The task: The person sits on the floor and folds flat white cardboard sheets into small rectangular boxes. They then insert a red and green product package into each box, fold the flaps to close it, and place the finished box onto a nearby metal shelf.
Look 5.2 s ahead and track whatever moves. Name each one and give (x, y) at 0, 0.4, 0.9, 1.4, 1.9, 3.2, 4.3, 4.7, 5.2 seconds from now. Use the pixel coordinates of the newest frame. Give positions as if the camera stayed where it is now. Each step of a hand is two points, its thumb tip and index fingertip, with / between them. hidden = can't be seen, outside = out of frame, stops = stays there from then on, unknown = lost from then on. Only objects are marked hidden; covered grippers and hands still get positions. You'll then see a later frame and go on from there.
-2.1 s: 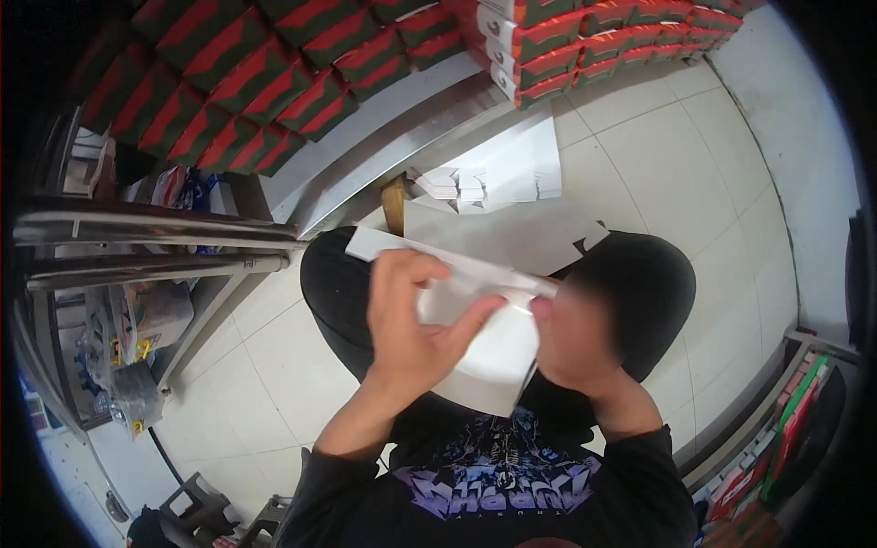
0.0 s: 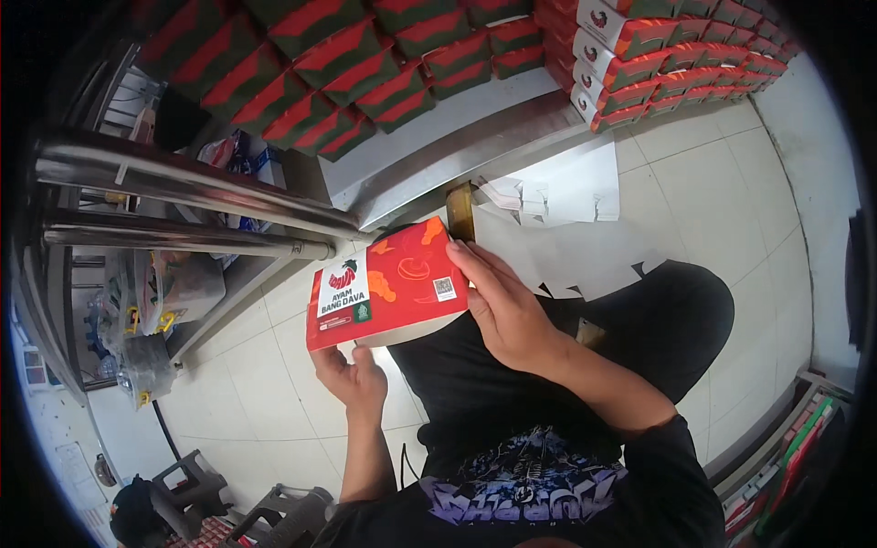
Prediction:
red and green cardboard food box: (386, 288) (405, 290) (451, 289) (427, 98) outside outside outside hidden hidden
left hand: (354, 336)/(310, 308) (327, 320)/(327, 295) (365, 332)/(319, 272) (378, 210)/(337, 155) unknown
right hand: (475, 291)/(459, 242) (467, 290)/(463, 259) (487, 285)/(487, 213) (590, 208)/(556, 165) (591, 220)/(566, 180) (570, 215)/(556, 188) (642, 101)/(635, 116) (621, 145)/(626, 156) (594, 171)/(596, 170)

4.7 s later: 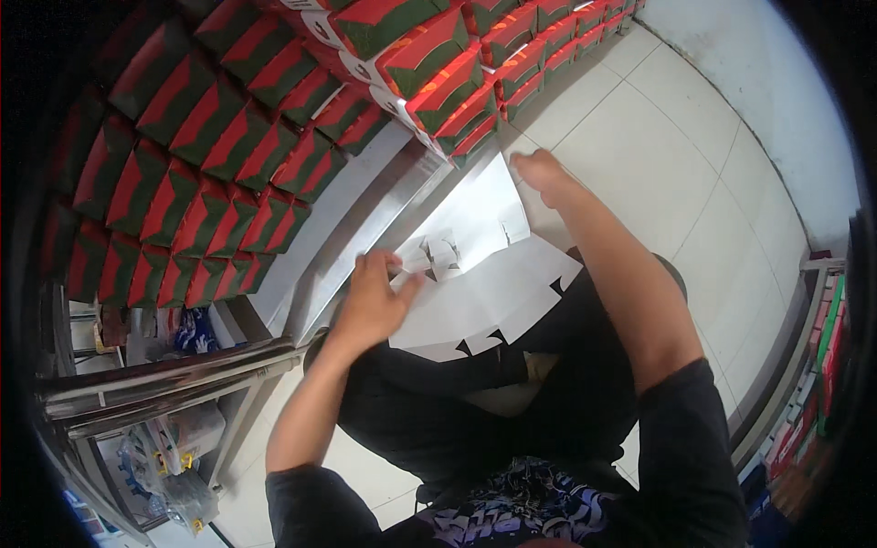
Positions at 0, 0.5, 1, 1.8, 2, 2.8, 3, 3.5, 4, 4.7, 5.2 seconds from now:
red and green cardboard food box: hidden hidden hidden hidden hidden (510, 371) (485, 370) (437, 323) (536, 329) (532, 344) (493, 384)
stack of flat white cardboard sheets: (477, 271) (454, 278) (494, 341) (493, 379) (521, 381) (650, 434) stops
left hand: (415, 274)/(392, 258) (452, 366)/(463, 336) (459, 447)/(478, 420) (539, 463)/(543, 417) (542, 458)/(548, 407) (412, 435)/(401, 400) (396, 429)/(386, 378) (368, 411)/(350, 348) (449, 406)/(442, 404) (471, 428)/(472, 427) (508, 450)/(505, 396)
right hand: (510, 155)/(526, 159) (499, 191)/(504, 187) (602, 266)/(595, 242) (588, 415)/(620, 414) (621, 383)/(644, 387) (511, 525)/(524, 525) (473, 502)/(519, 513) (487, 459)/(526, 444) (493, 429)/(502, 410) (468, 436)/(458, 433) (532, 371)/(514, 315)

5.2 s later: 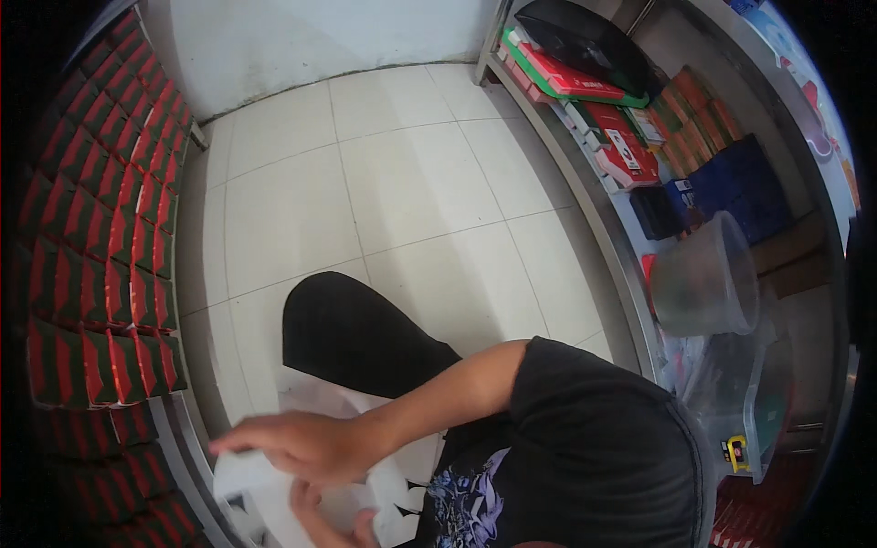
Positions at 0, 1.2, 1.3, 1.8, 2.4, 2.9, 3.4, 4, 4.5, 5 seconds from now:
red and green cardboard food box: (274, 493) (228, 501) (226, 487) (243, 482) (243, 495) (264, 465) (284, 471) (304, 516) (316, 500) (318, 493)
left hand: (361, 506)/(316, 483) (241, 532)/(227, 506) (259, 528)/(235, 504) outside/(237, 511) (262, 537)/(247, 519) (330, 522)/(306, 507) (332, 525)/(327, 508) (284, 526)/(272, 535) (296, 538)/(283, 516) (313, 531)/(288, 526)
right hand: (267, 468)/(226, 455) (261, 525)/(224, 500) (255, 521)/(222, 496) (268, 523)/(245, 502) (285, 515)/(258, 508) (302, 497)/(270, 483) (336, 518)/(329, 519) (310, 523)/(281, 521) (286, 453)/(283, 456) (289, 442)/(280, 442)

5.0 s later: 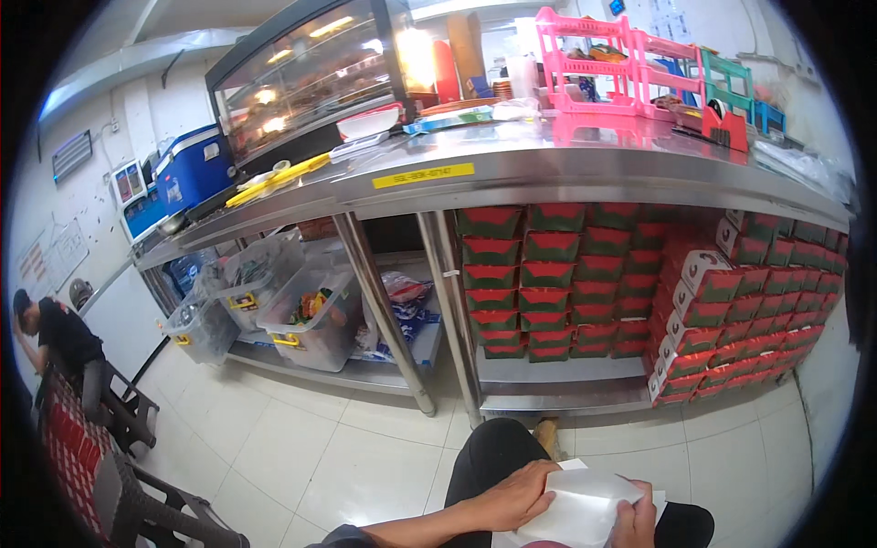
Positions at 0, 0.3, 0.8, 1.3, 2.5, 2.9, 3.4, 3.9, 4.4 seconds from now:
red and green cardboard food box: (578, 510) (581, 503) (566, 500) (580, 500) (578, 501) (579, 504) (581, 507) (639, 342) (691, 234)
left hand: (554, 494)/(556, 471) (539, 503)/(554, 471) (529, 496)/(534, 469) (535, 497)/(547, 471) (559, 504)/(557, 476) (550, 502)/(546, 471) (546, 504)/(558, 458) (602, 362)/(592, 347) (689, 205)/(661, 213)
right hand: (627, 503)/(622, 492) (620, 522)/(632, 497) (603, 514)/(612, 491) (621, 511)/(623, 497) (610, 518)/(610, 504) (623, 512)/(614, 501) (622, 513)/(642, 482) (703, 441)/(693, 413) (689, 457)/(683, 438)

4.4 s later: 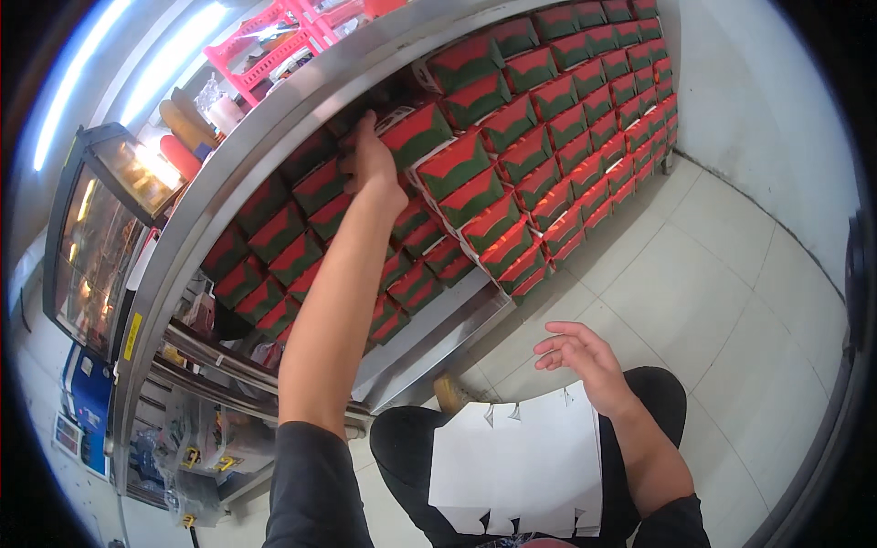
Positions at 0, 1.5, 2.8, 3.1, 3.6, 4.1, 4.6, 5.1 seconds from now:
red and green cardboard food box: hidden hidden (503, 439) (451, 383) (455, 398) (468, 374) (504, 429) (488, 428)
left hand: (371, 119)/(369, 143) (416, 139)/(379, 115) (472, 466)/(491, 455) (437, 404)/(429, 386) (476, 400)/(465, 380) (499, 426)/(495, 406) (502, 471)/(508, 469) (518, 483)/(520, 473)
right hand: (565, 347)/(548, 328) (544, 369)/(536, 349) (598, 325)/(593, 315) (487, 468)/(482, 442) (508, 426)/(509, 381) (512, 439)/(523, 409) (512, 456)/(498, 441) (526, 411)/(516, 379)

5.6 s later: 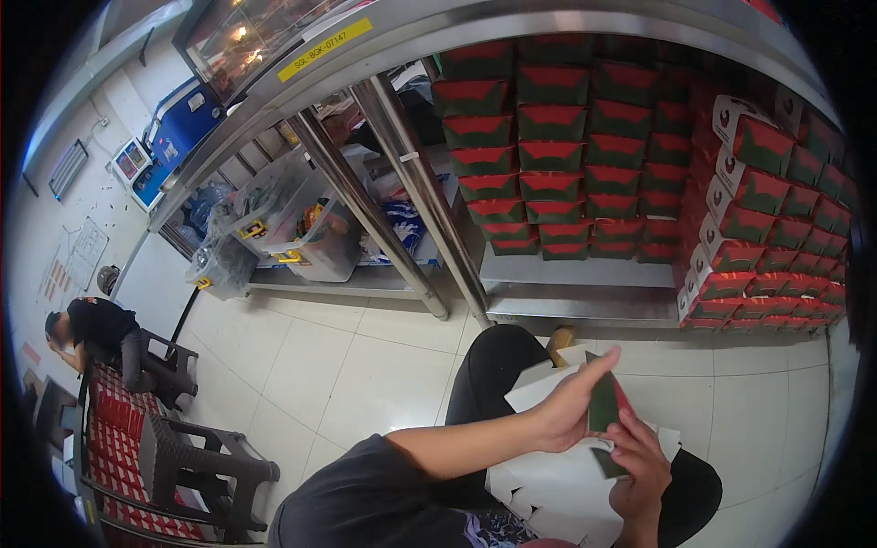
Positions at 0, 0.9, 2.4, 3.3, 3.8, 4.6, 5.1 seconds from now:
red and green cardboard food box: (606, 411) (615, 381) (587, 431) (592, 444) (582, 412) (520, 384) (505, 381)
left hand: (614, 365)/(621, 385) (627, 431)/(639, 412) (608, 437)/(587, 410) (571, 394)/(573, 401) (514, 391)/(541, 354) (465, 391)/(451, 348) (471, 399)/(439, 355)
right hand: (632, 455)/(626, 450) (629, 454)/(650, 414) (614, 438)/(619, 432) (666, 410)/(650, 416) (630, 424)/(626, 395) (568, 410)/(579, 367) (551, 418)/(561, 375)

